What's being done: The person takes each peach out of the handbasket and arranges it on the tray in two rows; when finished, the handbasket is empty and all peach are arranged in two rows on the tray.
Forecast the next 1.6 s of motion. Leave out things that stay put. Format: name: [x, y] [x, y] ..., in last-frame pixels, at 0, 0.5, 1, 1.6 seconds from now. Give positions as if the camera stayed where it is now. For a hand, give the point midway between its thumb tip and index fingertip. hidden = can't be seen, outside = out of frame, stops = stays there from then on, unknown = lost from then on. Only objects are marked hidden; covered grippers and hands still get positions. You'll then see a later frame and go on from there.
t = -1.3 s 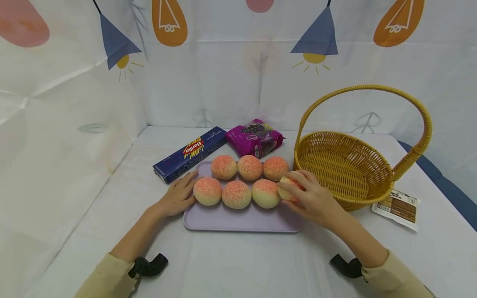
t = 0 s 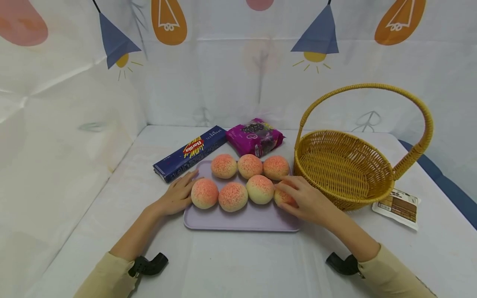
right hand: [279, 198] [282, 194] [290, 196] [298, 196]

